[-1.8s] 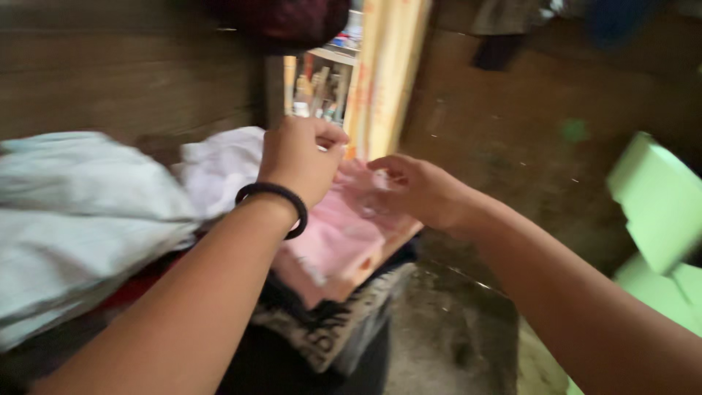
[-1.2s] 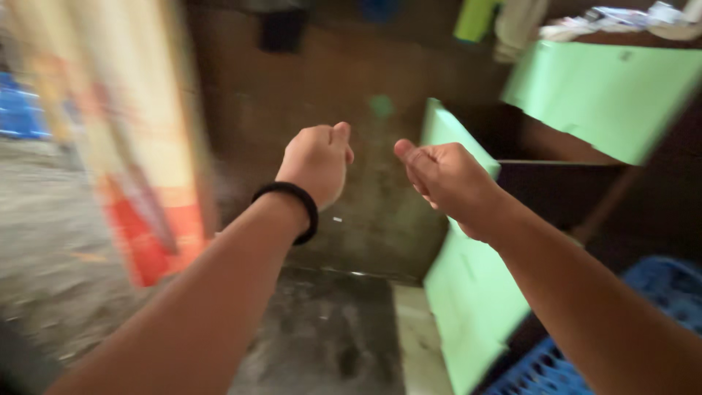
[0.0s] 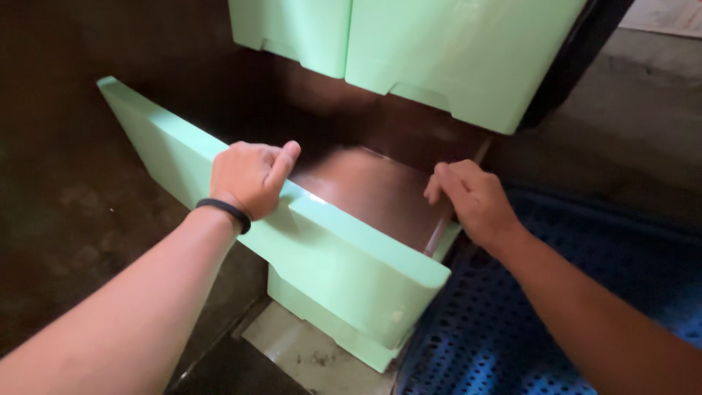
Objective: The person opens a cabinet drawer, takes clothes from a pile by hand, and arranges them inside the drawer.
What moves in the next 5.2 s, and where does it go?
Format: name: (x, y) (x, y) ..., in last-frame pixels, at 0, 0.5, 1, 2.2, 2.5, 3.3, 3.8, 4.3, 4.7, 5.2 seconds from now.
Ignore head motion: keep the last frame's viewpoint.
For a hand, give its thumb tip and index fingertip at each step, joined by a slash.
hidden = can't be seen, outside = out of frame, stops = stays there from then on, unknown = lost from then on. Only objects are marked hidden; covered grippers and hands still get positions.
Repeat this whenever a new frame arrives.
green-fronted cabinet drawer: (302, 214) (307, 207) (318, 218) (288, 204) (294, 207) (335, 236) stops
left hand: (296, 146)/(279, 179) (299, 134)/(284, 165) (323, 124)/(309, 151) (288, 179)/(276, 203) (295, 169)/(291, 185) (303, 171)/(308, 177) (652, 290)/(631, 283) unknown
right hand: (442, 168)/(436, 197) (454, 156)/(448, 190) (530, 149)/(488, 204) (456, 166)/(455, 213) (454, 173)/(449, 212) (499, 173)/(483, 195) outside unknown

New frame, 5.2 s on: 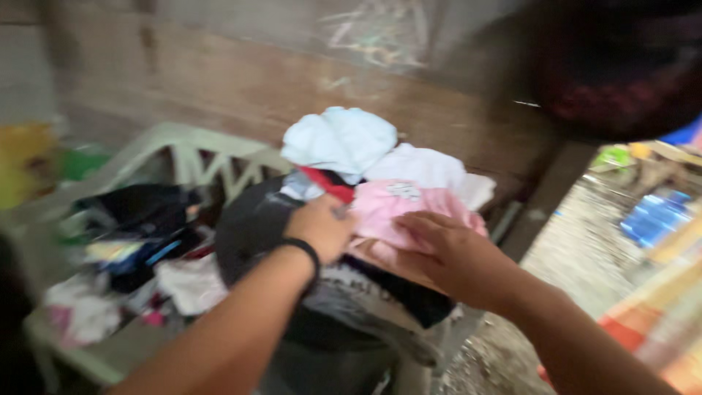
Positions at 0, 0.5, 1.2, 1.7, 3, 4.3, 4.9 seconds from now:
pink cartoon-print garment: (411, 211) (420, 212) (380, 187) (312, 326) hidden hidden hidden
left hand: (355, 220)/(343, 216) (362, 204)/(355, 206) (319, 165)/(317, 172) outside/(174, 360) unknown
right hand: (396, 260)/(396, 219) (480, 226)/(474, 209) (456, 189)/(429, 185) (437, 284)/(328, 212) unknown

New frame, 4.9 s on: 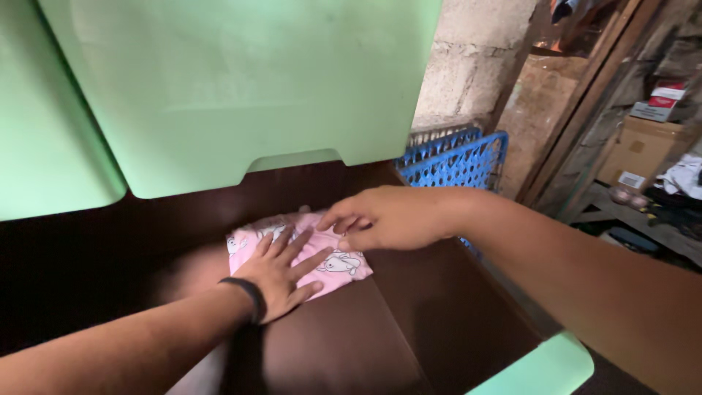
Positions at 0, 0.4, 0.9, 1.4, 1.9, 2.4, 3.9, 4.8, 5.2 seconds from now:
pink cartoon-print garment: (302, 258) (324, 261) (324, 261) (324, 261) (324, 261) (324, 261) (324, 261) (324, 261) hidden
left hand: (318, 288)/(325, 249) (349, 265)/(345, 230) outside unknown
right hand: (339, 247)/(322, 228) (430, 253)/(395, 232) outside unknown

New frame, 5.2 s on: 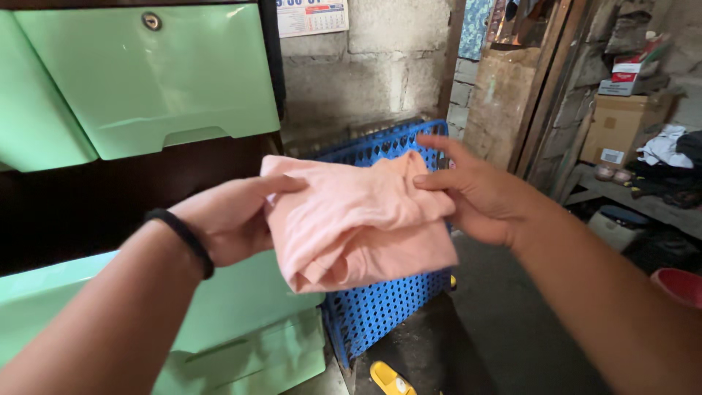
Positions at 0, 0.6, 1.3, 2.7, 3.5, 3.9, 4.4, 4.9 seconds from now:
folded peach garment: (360, 222) (250, 191) (239, 205) (258, 206) stops
left hand: (305, 180)/(319, 190) (190, 160)/(203, 167) (196, 188)/(180, 176) (462, 86)/(438, 136) outside outside outside outside
right hand: (419, 179)/(410, 144) (288, 164)/(277, 154) (260, 175)/(250, 171) (480, 78)/(493, 128) outside outside unknown

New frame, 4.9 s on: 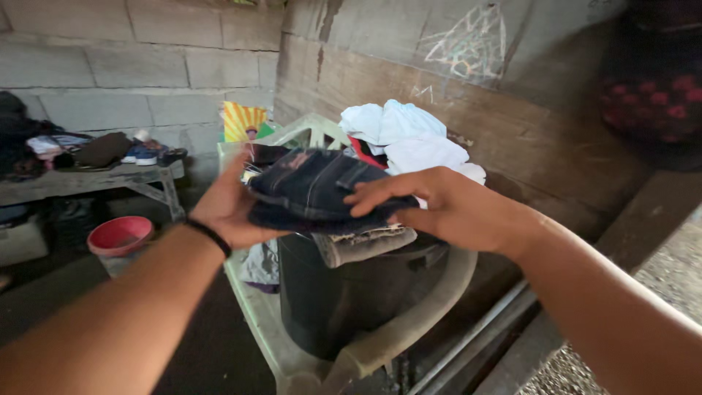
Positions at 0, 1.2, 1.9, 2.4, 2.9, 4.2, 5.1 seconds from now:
folded blue denim shorts: (327, 192) outside hidden hidden hidden hidden hidden
white shorts with black lettering: (362, 233) (362, 233) (362, 233) (362, 233) (362, 233) (362, 233) (384, 195)
left hand: (225, 136)/(308, 161) outside unknown
right hand: (396, 226)/(360, 213) outside unknown

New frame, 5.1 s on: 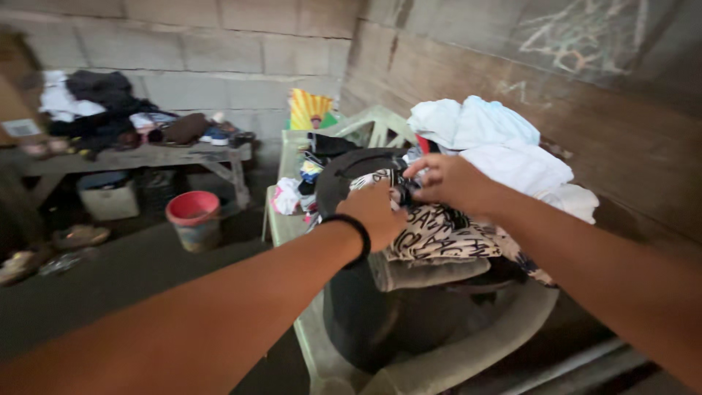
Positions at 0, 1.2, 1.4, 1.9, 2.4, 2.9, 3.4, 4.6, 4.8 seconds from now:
white shorts with black lettering: (428, 225) (419, 184) (400, 198) (251, 192) outside hidden hidden hidden hidden
left hand: (406, 211)/(389, 196) (397, 226)/(391, 236) (387, 214)/(375, 228) (259, 158)/(323, 167) unknown
right hand: (415, 199)/(407, 181) (449, 197)/(442, 194) (425, 216)/(413, 202) (331, 225)/(311, 177) (20, 319)/(47, 216) unknown

